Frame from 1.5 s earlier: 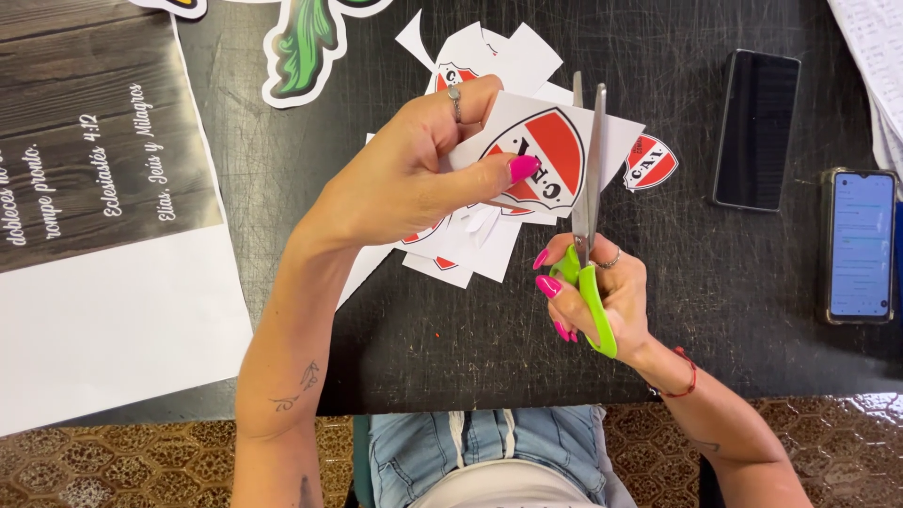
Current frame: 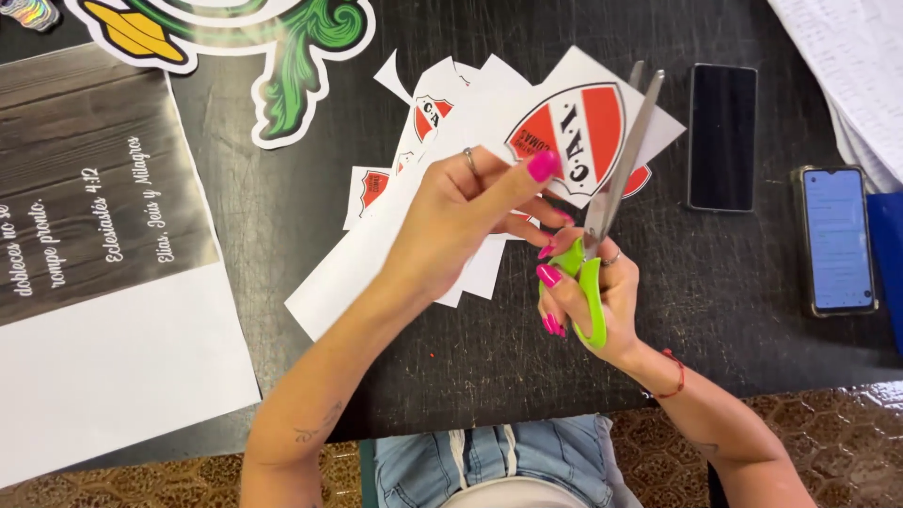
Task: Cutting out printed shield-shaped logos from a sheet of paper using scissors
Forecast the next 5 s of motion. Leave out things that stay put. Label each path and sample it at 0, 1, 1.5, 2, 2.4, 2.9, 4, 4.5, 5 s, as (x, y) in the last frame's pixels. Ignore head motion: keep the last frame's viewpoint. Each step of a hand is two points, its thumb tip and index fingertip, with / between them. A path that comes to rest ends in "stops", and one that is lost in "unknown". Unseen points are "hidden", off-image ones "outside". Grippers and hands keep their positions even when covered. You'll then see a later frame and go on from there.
green-handled scissors: (593, 237) (605, 227) (597, 225) (595, 224) (590, 225) (586, 227) (574, 228) (604, 203) (553, 220)
large red and white paper shield logo: (571, 138) (581, 170) (573, 165) (566, 165) (560, 165) (552, 165) (527, 165) (475, 192) (452, 197)
left hand: (548, 173)/(536, 191) (564, 190)/(564, 227) (558, 184)/(559, 215) (551, 182)/(553, 210) (543, 180)/(540, 216) (537, 182)/(531, 217) (506, 181)/(487, 217) (497, 208)/(491, 226) (472, 218)/(463, 196)
right hand: (544, 269)/(548, 257) (560, 261)/(567, 229) (555, 259)/(561, 228) (553, 260)/(553, 240) (551, 259)/(549, 245) (549, 261)/(547, 249) (540, 265)/(540, 254) (541, 238)/(575, 202) (535, 273)/(522, 228)

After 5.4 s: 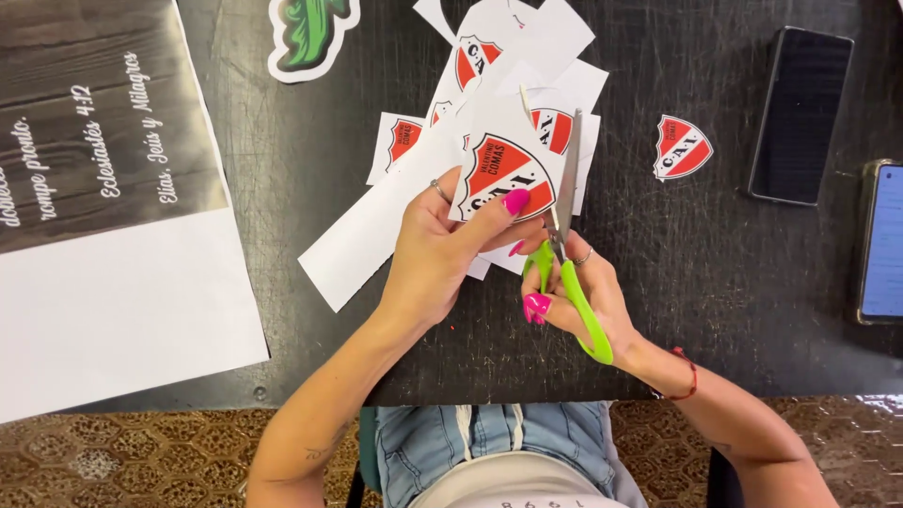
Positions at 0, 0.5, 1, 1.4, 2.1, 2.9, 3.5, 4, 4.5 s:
green-handled scissors: (557, 243) (560, 244) (560, 243) (561, 243) (561, 248) (563, 253) (559, 255) (555, 256) (551, 260)
large red and white paper shield logo: (502, 178) (501, 184) (502, 185) (501, 185) (502, 186) (499, 189) (491, 192) (485, 195) (476, 200)
left hand: (518, 205)/(514, 176) (513, 211)/(516, 185) (514, 209)/(516, 187) (515, 211)/(518, 185) (510, 209)/(518, 179) (507, 213)/(515, 183) (503, 216)/(509, 180) (490, 222)/(504, 189) (486, 229)/(504, 196)
right hand: (531, 298)/(523, 249) (528, 296)/(528, 254) (526, 297)/(530, 256) (527, 298)/(530, 255) (531, 296)/(528, 263) (532, 299)/(532, 277) (529, 299)/(529, 283) (527, 301)/(525, 288) (524, 304)/(523, 293)

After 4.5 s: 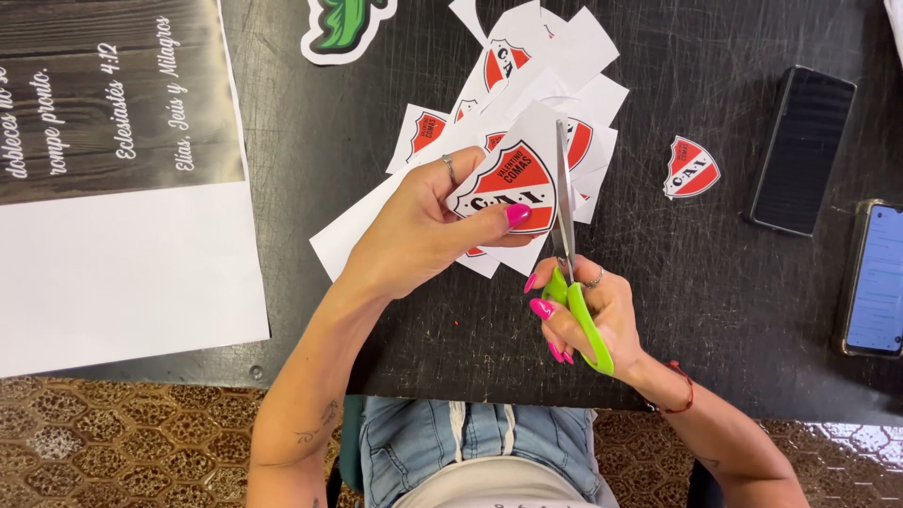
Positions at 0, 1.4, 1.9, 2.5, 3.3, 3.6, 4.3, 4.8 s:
green-handled scissors: (566, 260) (589, 248) (604, 243) stops
large red and white paper shield logo: (511, 189) (560, 160) (572, 194) (570, 192) (565, 186) (563, 185) stops
left hand: (518, 218)/(537, 188) (543, 188)/(542, 202) (545, 223)/(539, 236) (545, 216)/(539, 230) (538, 214)/(535, 224) stops
right hand: (537, 300)/(535, 291) (552, 289)/(547, 273) (568, 286)/(566, 248) (565, 285)/(560, 252) (563, 283)/(558, 258) (563, 283)/(558, 261) stops

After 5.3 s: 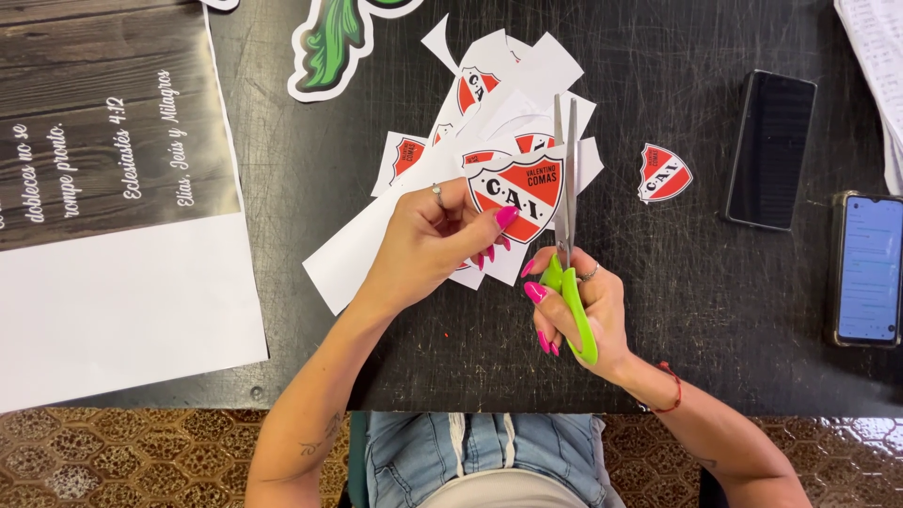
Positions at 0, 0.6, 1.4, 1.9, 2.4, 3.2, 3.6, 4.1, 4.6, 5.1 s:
green-handled scissors: (564, 248) (600, 225) (616, 213) (603, 217) (593, 216) (593, 218) (595, 218) (600, 218) (593, 220) (601, 220)
large red and white paper shield logo: (518, 196) (515, 210) (533, 139) (585, 130) (579, 127) (579, 127) (576, 130) (573, 136) (569, 140) (576, 143)
left hand: (500, 221)/(493, 233) (498, 232)/(488, 246) (545, 173)/(541, 152) (582, 172)/(586, 142) (575, 167)/(579, 147) (572, 170)/(568, 173) (572, 169)/(573, 156) (570, 179)/(569, 145) (570, 154)/(559, 159) (572, 158)/(560, 166)
right hand: (533, 288)/(531, 274) (560, 260)/(553, 234) (583, 265)/(571, 212) (560, 268)/(573, 218) (562, 262)/(571, 211) (562, 264)/(568, 213) (562, 263)/(568, 224) (560, 268)/(569, 228) (559, 274)/(560, 236) (561, 267)/(564, 239)

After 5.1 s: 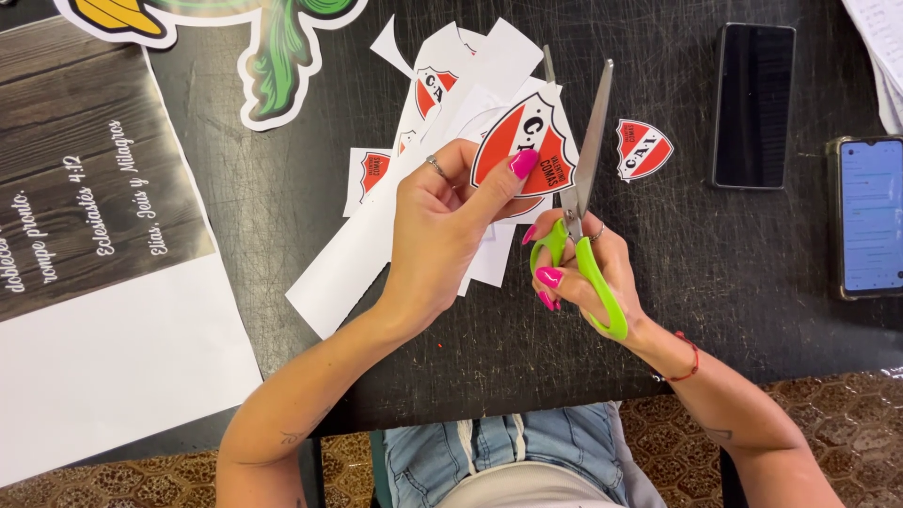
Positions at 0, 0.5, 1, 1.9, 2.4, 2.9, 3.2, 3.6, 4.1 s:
green-handled scissors: (573, 216) (578, 216) (582, 214) (578, 212) (537, 246) (533, 249) stops
large red and white paper shield logo: (525, 150) (531, 154) (537, 160) (514, 153) (475, 193) (466, 199) (465, 201) (464, 199) (471, 201)
left hand: (522, 167)/(513, 175) (530, 172)/(524, 177) (535, 179)/(521, 198) (518, 177)/(507, 173) (473, 215)/(430, 213) (468, 221)/(418, 215) (460, 221)/(430, 221) stops
right hand: (538, 270)/(538, 240) (542, 264)/(545, 240) (544, 261)/(544, 240) (546, 267)/(537, 237) (518, 303)/(511, 266) (514, 305)/(506, 268) stops

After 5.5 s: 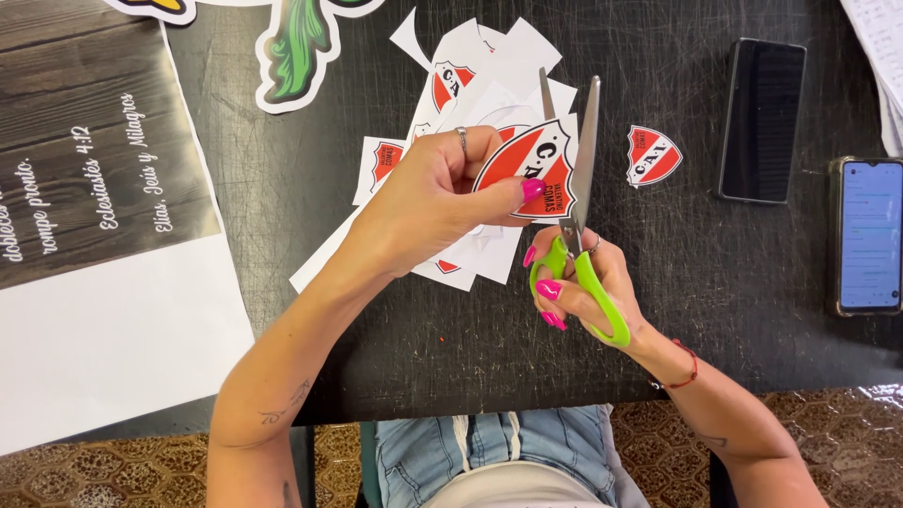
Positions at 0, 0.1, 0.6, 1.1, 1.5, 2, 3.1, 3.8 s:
green-handled scissors: (571, 234) (572, 233) (578, 229) (580, 225) (581, 222) (581, 212) (551, 246) (547, 247)
large red and white paper shield logo: (528, 172) (528, 171) (537, 170) (545, 168) (551, 167) (548, 163) (503, 208) (497, 212)
left hand: (533, 191)/(527, 195) (532, 188)/(514, 198) (537, 186)/(550, 179) (543, 186)/(557, 175) (557, 183)/(540, 195) (549, 181)/(523, 191) (498, 225)/(458, 209) (500, 230)/(469, 219)
right hand: (537, 281)/(535, 260) (536, 281)/(537, 260) (537, 275)/(541, 255) (541, 270)/(543, 252) (541, 264)/(542, 249) (538, 253)/(543, 245) (526, 305)/(519, 267) (529, 305)/(522, 271)

